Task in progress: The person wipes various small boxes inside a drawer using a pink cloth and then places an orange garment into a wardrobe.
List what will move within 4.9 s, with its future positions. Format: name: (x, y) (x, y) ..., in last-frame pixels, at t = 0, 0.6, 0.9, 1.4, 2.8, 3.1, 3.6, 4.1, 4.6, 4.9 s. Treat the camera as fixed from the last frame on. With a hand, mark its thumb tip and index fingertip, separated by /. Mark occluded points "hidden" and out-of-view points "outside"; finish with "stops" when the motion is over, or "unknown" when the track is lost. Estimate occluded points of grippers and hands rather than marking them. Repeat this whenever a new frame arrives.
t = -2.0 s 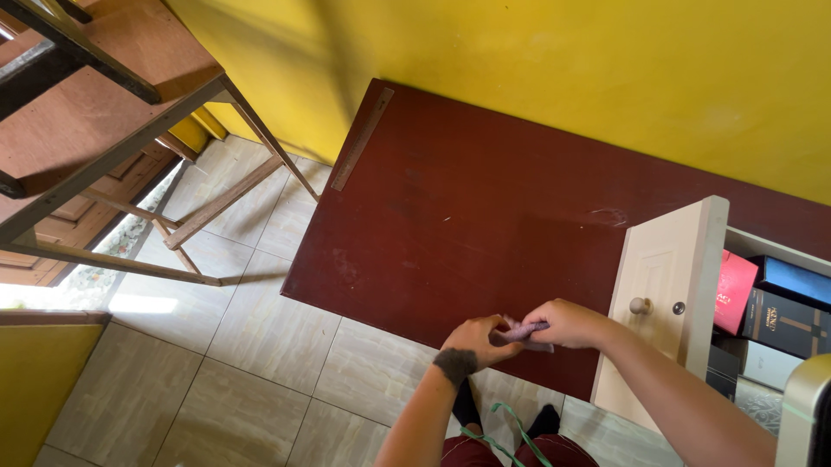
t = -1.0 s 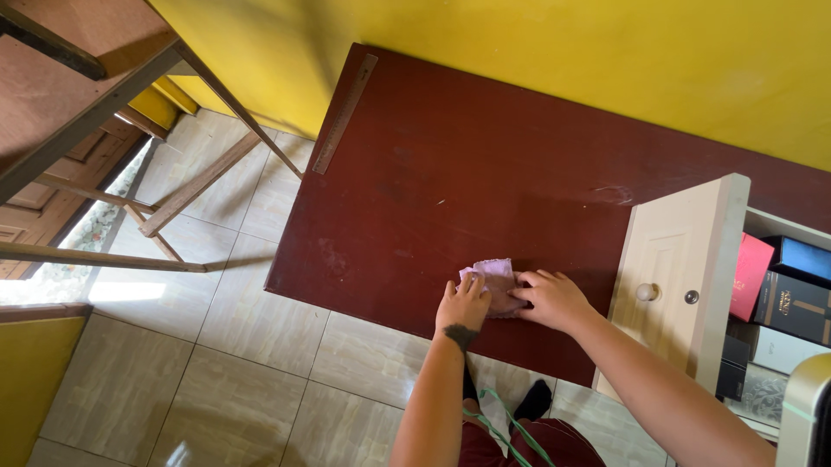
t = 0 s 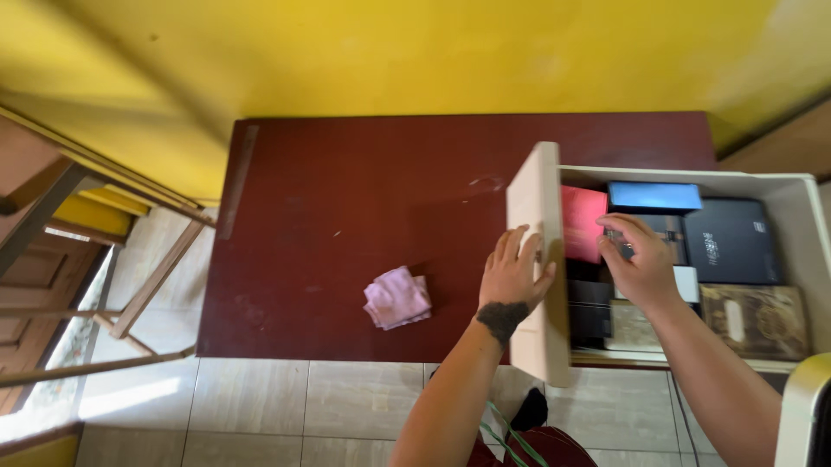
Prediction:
left hand: (551, 266)/(537, 235) (580, 249)/(576, 209) (599, 234)/(598, 194) (622, 226)/(611, 203) (805, 345)/(817, 316) outside outside outside outside outside
right hand: (598, 239)/(598, 220) (702, 347)/(710, 324) (717, 350)/(731, 329) (710, 389)/(783, 416) (749, 427)/(748, 417) outside outside outside outside outside

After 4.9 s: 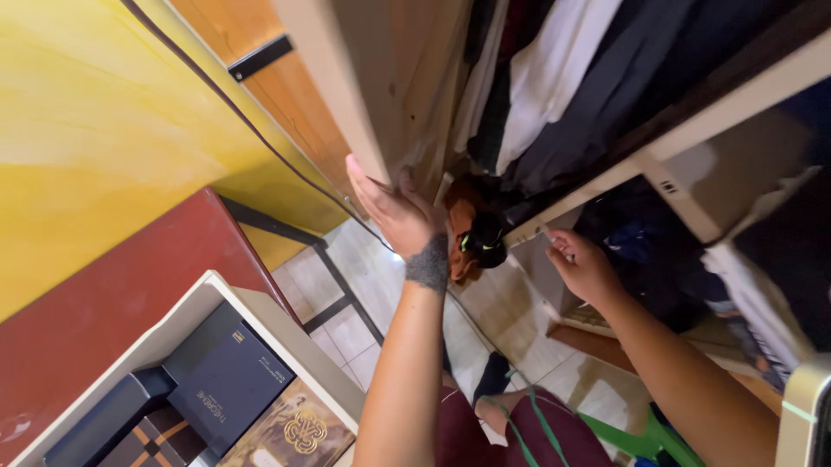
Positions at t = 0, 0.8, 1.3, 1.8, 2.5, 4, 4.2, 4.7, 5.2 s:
cream wardrobe door with stickers: (383, 97) (415, 161) stops
bundle of orange and black garments: (470, 233) (470, 233) (470, 233) (458, 148) (464, 145) (708, 326) outside outside outside
left hand: (404, 172)/(352, 165) (502, 211)/(481, 185) (495, 213)/(479, 188) (499, 204)/(485, 180) (505, 209)/(490, 183) (683, 322)/(673, 269) (760, 405)/(776, 333) outside outside
right hand: (548, 251)/(551, 234) (525, 225)/(527, 205) (514, 222)/(509, 192) (538, 223)/(513, 183) (510, 198)/(511, 183) (673, 300)/(673, 282) (742, 372)/(765, 350) outside outside

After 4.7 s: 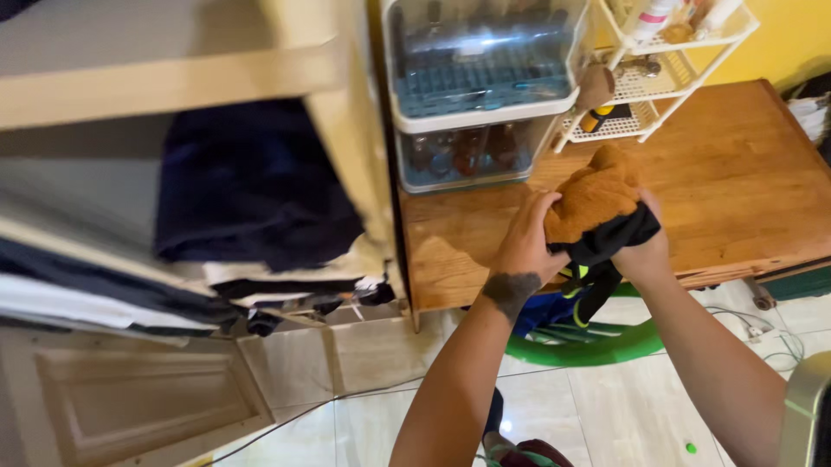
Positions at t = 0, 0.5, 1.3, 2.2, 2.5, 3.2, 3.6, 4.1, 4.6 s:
cream wardrobe door with stickers: (130, 396) (130, 396) (130, 396) (130, 396) (130, 396) outside (93, 187) (127, 168) (114, 173)
bundle of orange and black garments: (600, 218) (639, 215) (643, 229) hidden hidden hidden hidden hidden hidden
left hand: (571, 251)/(557, 195) (591, 242)/(580, 208) (525, 253)/(510, 209) outside outside (37, 392)/outside (136, 341)/(91, 318) (181, 276)/(138, 242) (211, 250)/(167, 217)
right hand: (594, 232)/(623, 191) (620, 255)/(624, 205) (579, 239)/(571, 201) (278, 451)/(267, 433) outside/(143, 452) (126, 352)/(98, 332) (72, 327)/(39, 286) (212, 218)/(176, 178) (211, 219)/(176, 183)

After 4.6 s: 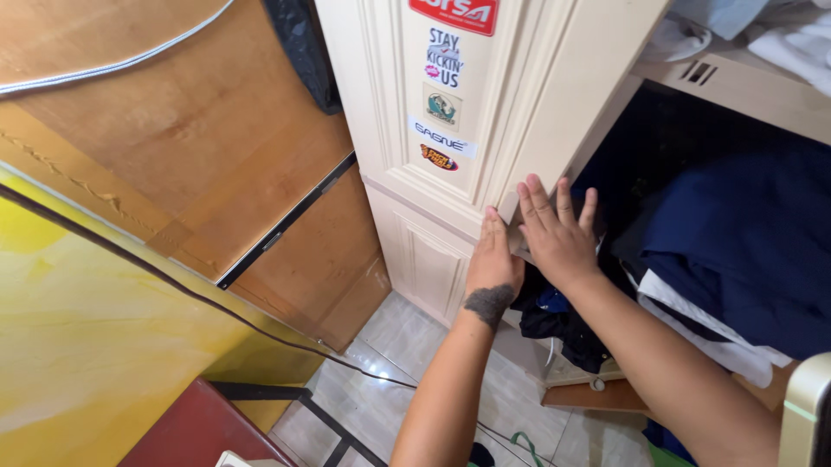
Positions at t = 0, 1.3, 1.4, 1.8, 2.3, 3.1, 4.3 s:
cream drawer filled with small boxes: (244, 461) (244, 461) (244, 461) outside outside outside outside
cream wardrobe door with stickers: (467, 149) (309, 384) stops
left hand: (509, 256)/(492, 209) outside outside outside outside outside outside
right hand: (523, 229)/(524, 188) (304, 452)/(286, 401) outside/(283, 419) (330, 427)/(312, 398) (282, 430)/(253, 416) outside outside

